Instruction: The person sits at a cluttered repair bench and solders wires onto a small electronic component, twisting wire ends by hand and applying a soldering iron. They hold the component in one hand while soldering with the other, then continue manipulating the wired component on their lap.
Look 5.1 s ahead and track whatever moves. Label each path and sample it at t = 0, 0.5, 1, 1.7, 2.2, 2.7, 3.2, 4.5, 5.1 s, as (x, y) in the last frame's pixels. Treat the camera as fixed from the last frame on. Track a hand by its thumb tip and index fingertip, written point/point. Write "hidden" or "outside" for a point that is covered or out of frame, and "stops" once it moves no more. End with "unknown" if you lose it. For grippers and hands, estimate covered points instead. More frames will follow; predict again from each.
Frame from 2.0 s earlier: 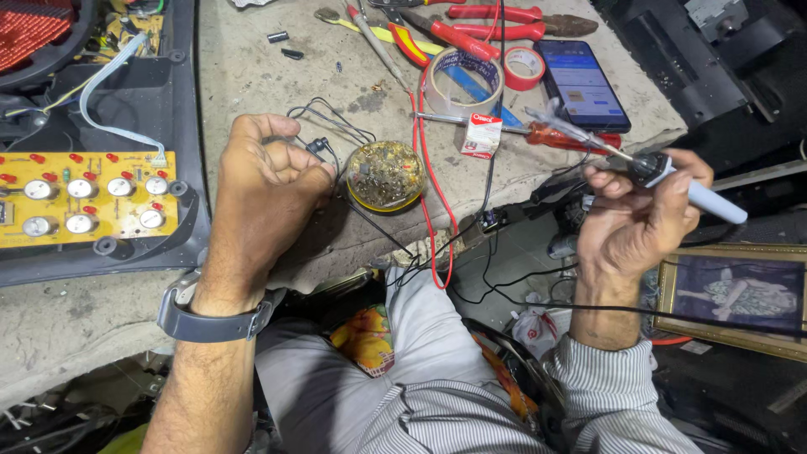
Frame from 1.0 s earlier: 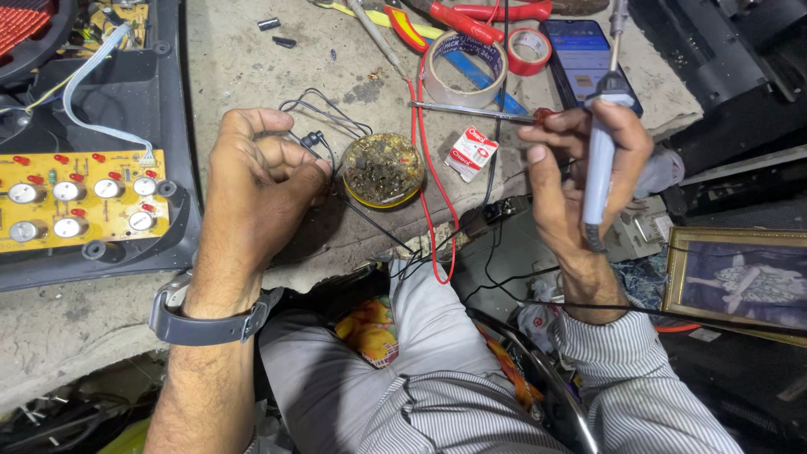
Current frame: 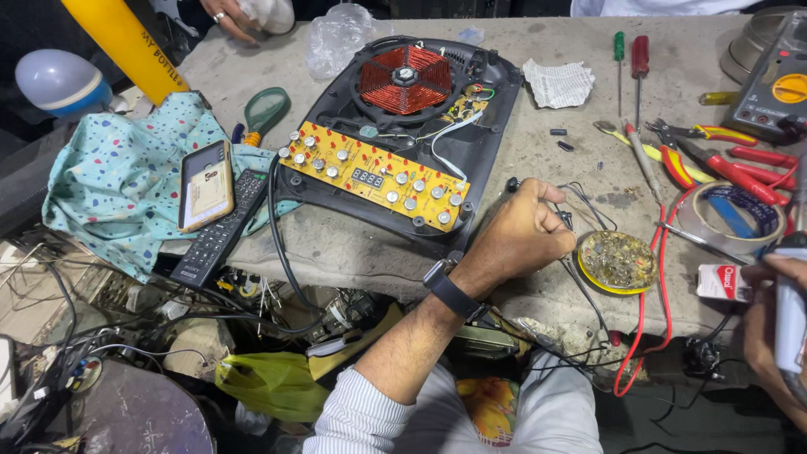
grey soldering iron: (794, 259) (761, 271) outside outside outside outside outside (709, 329) (710, 329)
black wired earphones with small plug: (569, 242) (571, 245) (552, 257) (557, 263) (557, 263) (557, 262) (575, 253) (576, 247) (579, 247)
left hand: (566, 236)/(556, 198) (569, 239)/(557, 200) (547, 253)/(542, 212) (548, 248)/(548, 207) (550, 249)/(547, 208) (554, 248)/(547, 209) (569, 241)/(558, 203) (572, 227)/(551, 192) (573, 228)/(552, 193)
right hand: (753, 286)/(756, 272) (733, 314)/(749, 277) outside outside outside outside outside (710, 355)/(737, 333) (711, 354)/(737, 332)

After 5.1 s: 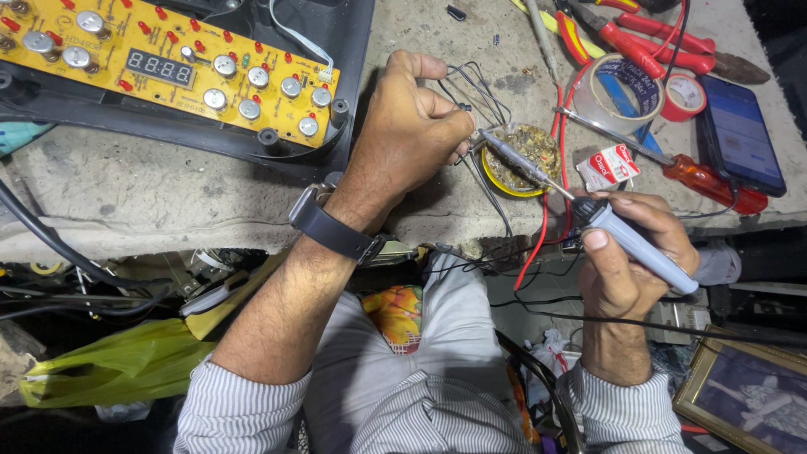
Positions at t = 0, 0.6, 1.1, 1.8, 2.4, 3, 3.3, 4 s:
grey soldering iron: (593, 212) (595, 213) (591, 210) (590, 210) (591, 210) (595, 209) (595, 209) (587, 190)
right hand: (593, 236)/(615, 211) (599, 235)/(620, 212) (595, 232)/(616, 209) (593, 233)/(616, 210) (594, 233)/(617, 209) (597, 232)/(619, 208) (600, 231)/(624, 207) (594, 224)/(593, 193)

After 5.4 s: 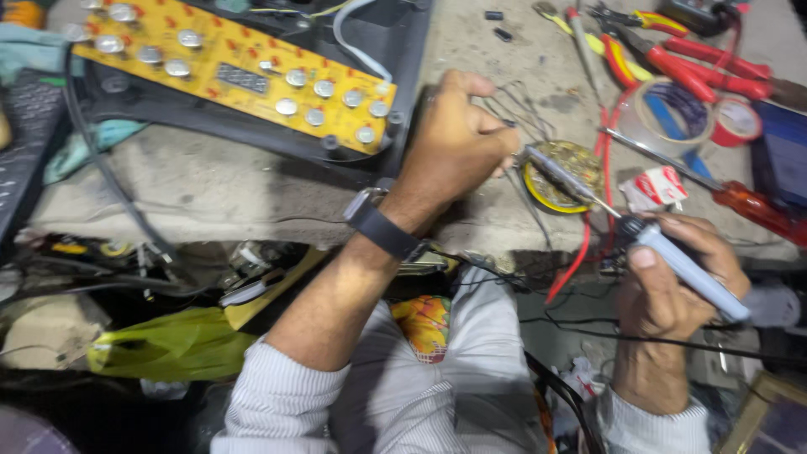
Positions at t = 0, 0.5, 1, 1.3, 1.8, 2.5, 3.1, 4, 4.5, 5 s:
grey soldering iron: (637, 231) (648, 226) (659, 221) (665, 218) (653, 213) (694, 213) (633, 151) (702, 203) (675, 183) (680, 172)
black wired earphones with small plug: (517, 154) (521, 144) (518, 144) (508, 159) (512, 157) (512, 158) (521, 163) (558, 204) (564, 212) (566, 217)
left hand: (510, 135)/(488, 92) (515, 126)/(484, 83) (515, 126)/(488, 82) (503, 138)/(483, 96) (509, 138)/(487, 94) (513, 137)/(496, 98) (514, 149)/(505, 116) (548, 194)/(535, 172) (554, 210)/(540, 183) (556, 215)/(545, 183)

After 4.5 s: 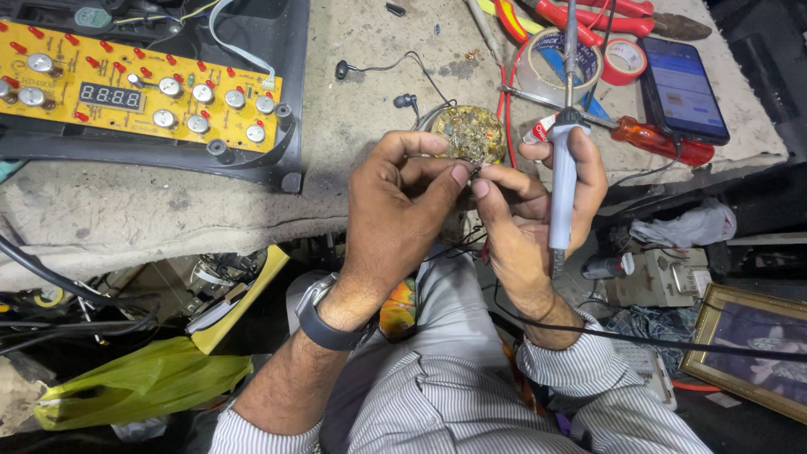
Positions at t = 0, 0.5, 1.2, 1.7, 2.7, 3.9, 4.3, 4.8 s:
grey soldering iron: (566, 126) (568, 115) (565, 114) (569, 116) (554, 106) (553, 101) (591, 111) (597, 126)
black wired earphones with small plug: (473, 173) (476, 177) (483, 187) (484, 195) (488, 191) (491, 181) stops
left hand: (460, 172)/(445, 149) (463, 177)/(450, 148) (482, 172)/(485, 152) (475, 200)/(472, 190) (482, 184)/(477, 186) (481, 179)/(482, 178) stops
right hand: (483, 188)/(577, 145) (484, 189)/(578, 133) (491, 199)/(576, 132) (490, 203)/(578, 139) (499, 193)/(574, 117) (505, 183)/(576, 112) (496, 192)/(598, 133) (498, 195)/(598, 156)

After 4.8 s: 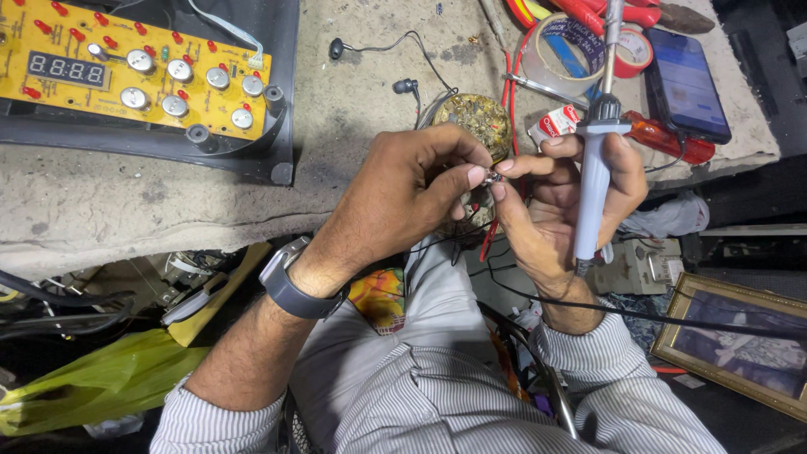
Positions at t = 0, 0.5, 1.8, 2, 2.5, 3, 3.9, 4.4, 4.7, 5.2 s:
grey soldering iron: (603, 121) (597, 124) (571, 133) (576, 133) (578, 130) (574, 127) (574, 131) (582, 140) (576, 145) (575, 142)
black wired earphones with small plug: (490, 178) (487, 178) (474, 186) (476, 185) (479, 184) (478, 182) (478, 184) (481, 201) stops
left hand: (482, 171)/(486, 169) (476, 176)/(484, 165) (462, 183)/(465, 164) (464, 190)/(463, 170) (471, 189)/(469, 173) (468, 185)/(465, 176) (468, 187)/(459, 182) (471, 209)/(463, 194) (469, 211)/(462, 197) (470, 201)/(461, 189)
right hand: (497, 188)/(604, 152) (494, 186)/(600, 154) (487, 194)/(572, 161) (491, 194)/(580, 161) (488, 191)/(581, 158) (488, 186)/(576, 153) (485, 192)/(578, 157) (506, 202)/(587, 171) (492, 212)/(581, 175) (489, 214)/(583, 171)

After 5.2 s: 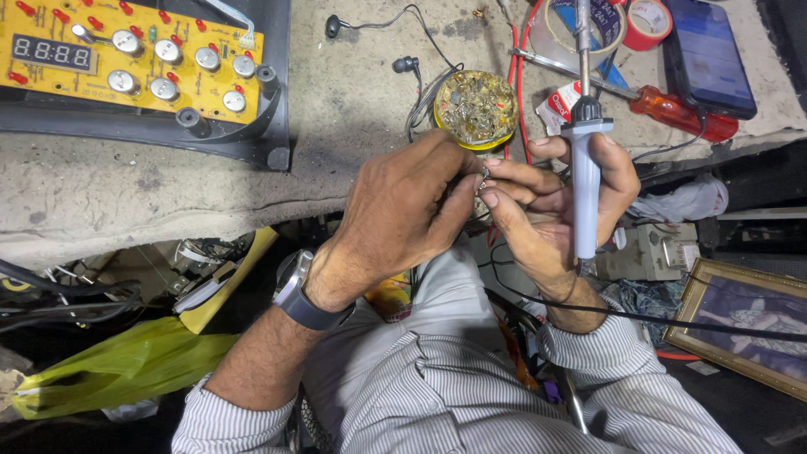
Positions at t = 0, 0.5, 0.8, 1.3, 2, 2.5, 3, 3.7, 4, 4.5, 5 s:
grey soldering iron: (586, 120) (587, 108) (572, 102) (575, 97) (562, 89) (542, 100) (543, 107) (542, 138) (534, 153) (509, 178) (528, 175)
black wired earphones with small plug: (484, 178) (479, 177) (483, 176) (483, 176) (476, 178) (462, 167) (462, 168) (457, 175) stops
left hand: (474, 184)/(465, 172) (471, 177)/(461, 169) (473, 176)/(465, 167) (472, 180)/(466, 168) (467, 179)/(469, 166) (453, 165)/(441, 160) (452, 168)/(447, 158) (447, 173)/(438, 162) stops
right hand: (495, 197)/(594, 151) (493, 188)/(595, 141) (496, 181)/(587, 130) (495, 178)/(587, 124) (490, 175)/(578, 108) (476, 173)/(554, 123) (474, 175)/(551, 136) (473, 189)/(553, 165) (469, 206)/(549, 181) (457, 222)/(516, 196) (464, 214)/(537, 192)

